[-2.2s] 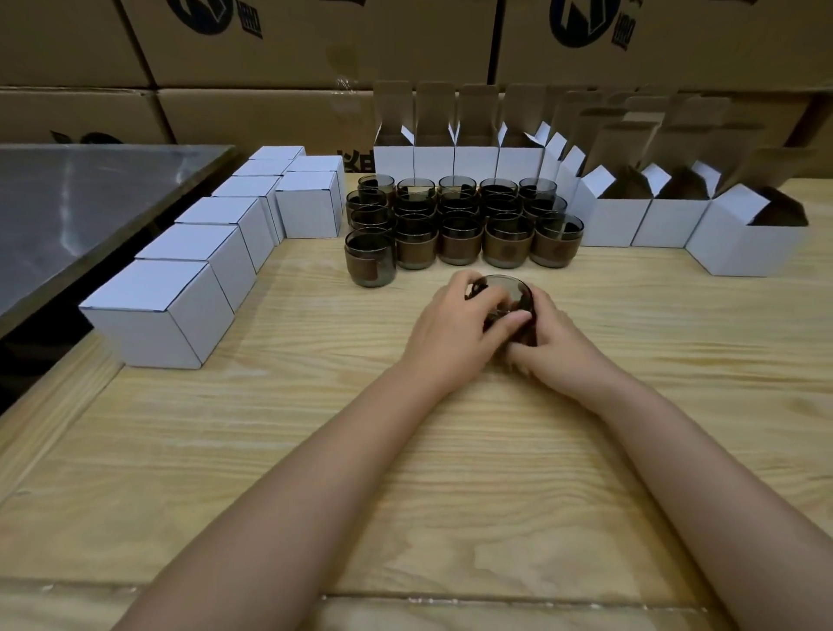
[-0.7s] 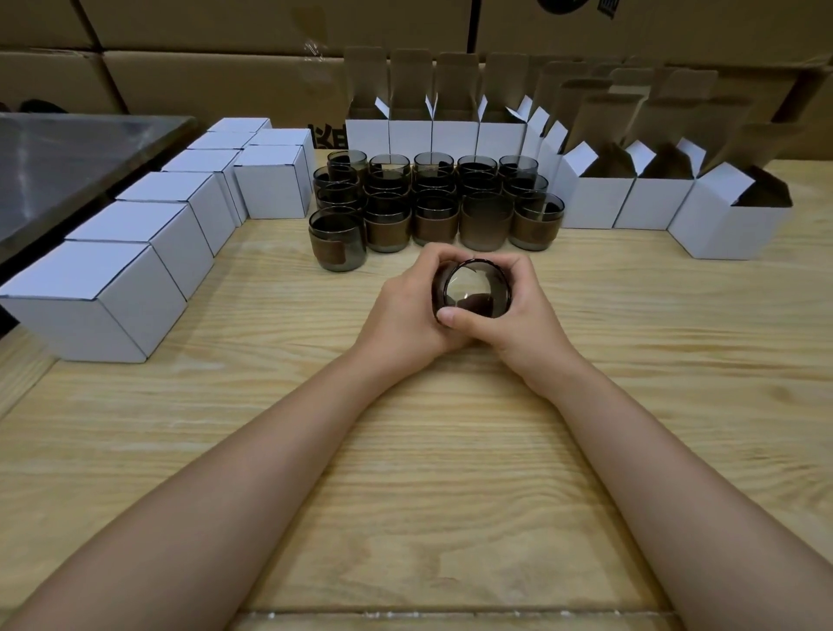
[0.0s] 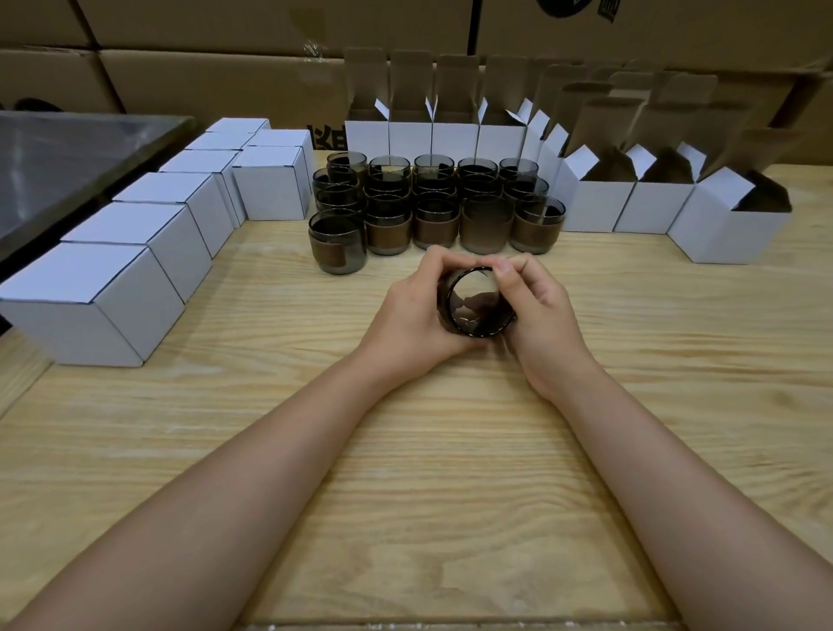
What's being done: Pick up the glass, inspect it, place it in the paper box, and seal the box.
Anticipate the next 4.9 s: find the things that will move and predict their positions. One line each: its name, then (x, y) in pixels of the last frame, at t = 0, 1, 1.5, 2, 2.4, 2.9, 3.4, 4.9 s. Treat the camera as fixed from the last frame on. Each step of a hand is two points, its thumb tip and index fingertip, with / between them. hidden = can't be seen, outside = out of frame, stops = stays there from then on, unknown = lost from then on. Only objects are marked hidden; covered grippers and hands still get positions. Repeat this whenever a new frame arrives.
smoky glass cup with brown sleeve: (475, 301) (463, 286) (481, 307) (470, 294) (458, 271) (457, 267) (471, 277) (454, 276)
left hand: (489, 339)/(470, 265) (481, 321)/(457, 257) (489, 342)/(478, 271) (493, 335)/(465, 258) (485, 314)/(452, 244) (434, 236)/(448, 259) (436, 250)/(467, 258) (421, 255)/(461, 265)
right hand: (492, 262)/(477, 267) (451, 320)/(467, 249) (455, 278)/(486, 272) (500, 264)/(473, 257) (490, 280)/(478, 241) (451, 300)/(473, 232) (470, 274)/(488, 256) (459, 305)/(470, 258)

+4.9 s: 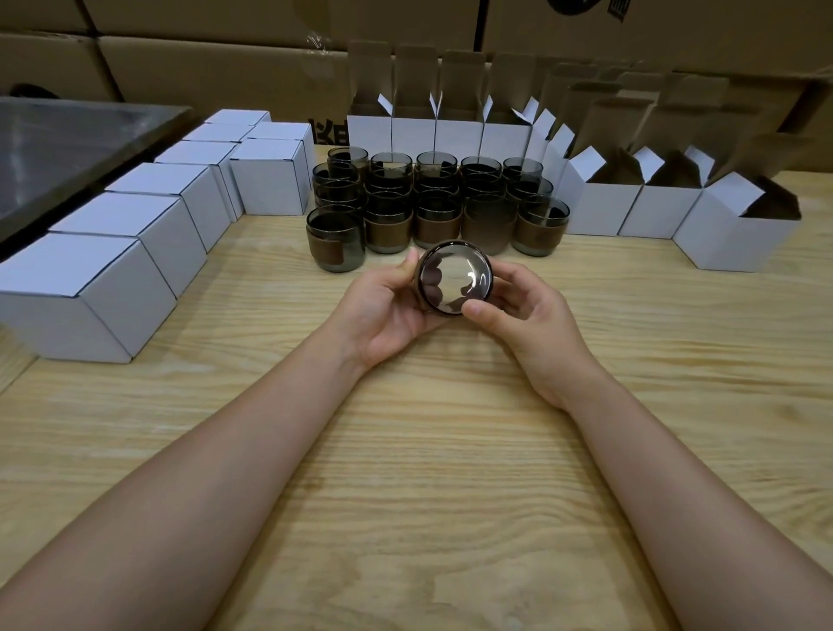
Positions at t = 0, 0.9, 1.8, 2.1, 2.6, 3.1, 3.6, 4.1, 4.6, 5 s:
smoky glass cup with brown sleeve: (454, 277) (483, 295) (477, 290) (477, 293) (473, 288) (468, 282) (466, 263) (461, 265) (477, 256) (466, 255)
left hand: (421, 254)/(462, 266) (452, 269)/(476, 280) (444, 260)/(482, 279) (449, 269)/(482, 293) (440, 283)/(479, 282) (443, 274)/(479, 274) (443, 247)/(488, 260) (447, 266)/(478, 254) (443, 247)/(469, 257) (440, 245)/(469, 254)
right hand: (459, 308)/(471, 259) (483, 259)/(491, 269) (450, 286)/(472, 251) (522, 252)/(475, 253) (429, 298)/(468, 249) (427, 317)/(479, 233) (419, 316)/(501, 215) (428, 298)/(488, 276) (462, 273)/(488, 265) (468, 276)/(477, 263)

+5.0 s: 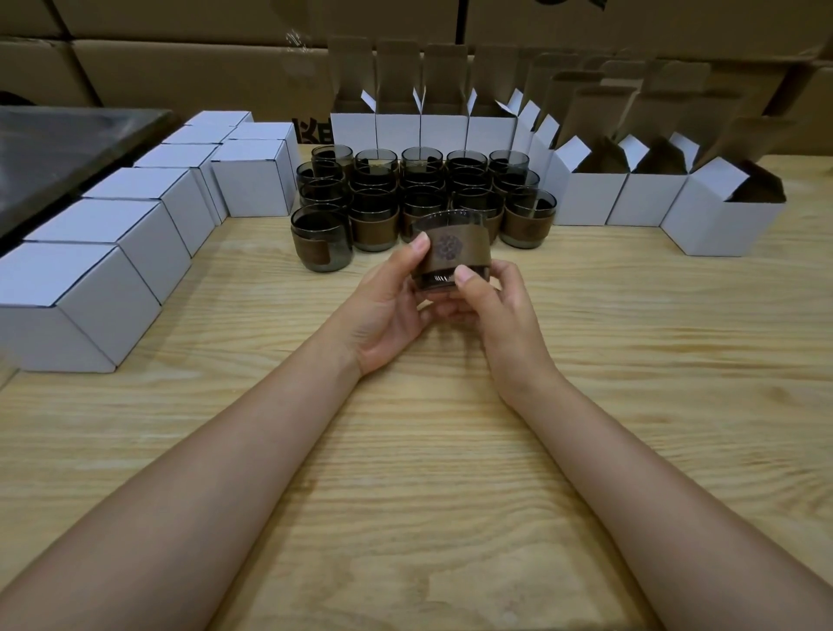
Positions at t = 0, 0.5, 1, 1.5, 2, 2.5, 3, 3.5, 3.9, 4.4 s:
left hand: (425, 240)/(455, 248) (437, 249)/(445, 250) (448, 234)/(466, 247) (430, 246)/(451, 246) (413, 225)/(448, 239) (419, 232)/(443, 237) (408, 222)/(438, 230) (420, 230)/(455, 242) (432, 240)/(454, 243) (460, 291)/(445, 216)
right hand: (454, 270)/(464, 258) (432, 281)/(485, 257) (466, 270)/(469, 261) (425, 283)/(478, 253) (458, 259)/(464, 254) (428, 282)/(473, 242) (439, 278)/(470, 253) (456, 275)/(453, 255) (433, 278)/(470, 254) (484, 258)/(462, 264)

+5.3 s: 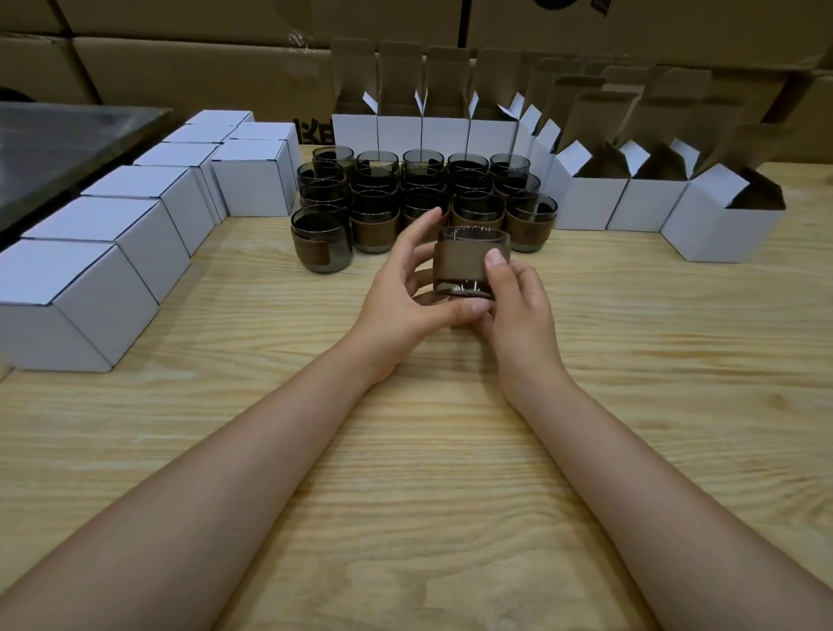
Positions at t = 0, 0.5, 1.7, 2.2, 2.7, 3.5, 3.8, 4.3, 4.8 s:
smoky glass cup with brown sleeve: (471, 263) (473, 264) (465, 286) (468, 288) (464, 282) (466, 292) (467, 294) (464, 281) (471, 288)
left hand: (485, 309)/(443, 212) (482, 309)/(455, 228) (492, 329)/(454, 254) (498, 330)/(465, 253) (498, 320)/(450, 255) (495, 334)/(456, 252) (494, 336)/(457, 254) (495, 328)/(448, 253) (496, 332)/(467, 249)
right hand: (482, 253)/(474, 261) (505, 254)/(471, 254) (484, 288)/(461, 245) (498, 270)/(465, 258) (502, 249)/(460, 258) (494, 269)/(467, 246) (495, 272)/(469, 249) (491, 253)/(470, 248) (501, 269)/(476, 257)

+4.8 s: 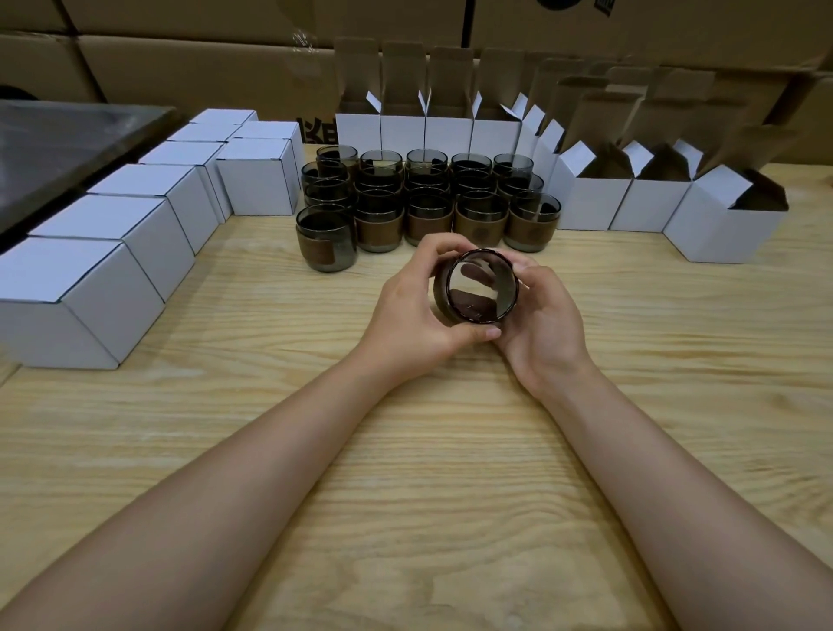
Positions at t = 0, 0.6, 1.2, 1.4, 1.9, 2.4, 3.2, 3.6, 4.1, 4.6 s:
smoky glass cup with brown sleeve: (476, 288) (464, 273) (443, 276) (443, 282) (434, 273) (431, 273) (423, 267) stops
small white paper box: (725, 220) (725, 220) (725, 220) (725, 220) (725, 220) (725, 220) (692, 248) (574, 285) (539, 289) (555, 301)
left hand: (501, 331)/(473, 249) (487, 318)/(458, 239) (467, 281)/(430, 231) (467, 288)/(428, 241) (454, 278)/(409, 229) (453, 276)/(402, 225) (439, 271)/(399, 215) (456, 292)/(515, 222) (451, 299)/(477, 265) (468, 298)/(476, 279)
right hand: (506, 269)/(481, 256) (497, 261)/(481, 242) (477, 275)/(453, 253) (474, 284)/(451, 268) (557, 257)/(584, 228) (697, 213)/(812, 175) (658, 252)/(728, 235) (516, 300)/(603, 265) (562, 265)/(567, 265) (611, 294)/(578, 213)

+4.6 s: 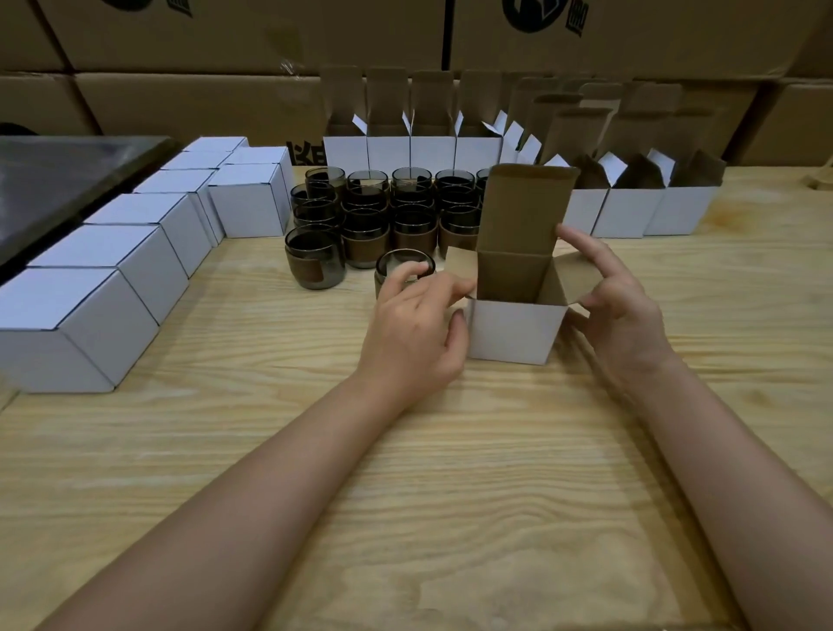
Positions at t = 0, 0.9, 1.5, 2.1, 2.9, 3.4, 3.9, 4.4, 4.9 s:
smoky glass cup with brown sleeve: (405, 278) (405, 278) (381, 263) (465, 202) (476, 281) (473, 274) hidden hidden hidden
small white paper box: (517, 310) (508, 316) (488, 311) (470, 289) stops
left hand: (451, 309)/(457, 291) (498, 311)/(475, 313) (486, 303)/(465, 287) (458, 287)/(444, 294) (462, 292)/(443, 292) (470, 291)/(442, 240) (472, 300)/(450, 259) (475, 300)/(439, 278) (474, 299)/(459, 262)
right hand: (584, 301)/(550, 225) (488, 156)/(478, 153) (363, 261)/(342, 221) (475, 196)/(433, 148) (449, 278)/(469, 279) (522, 241)/(546, 189) (493, 259)/(506, 225) (487, 265)/(496, 250) (489, 277)/(498, 274)

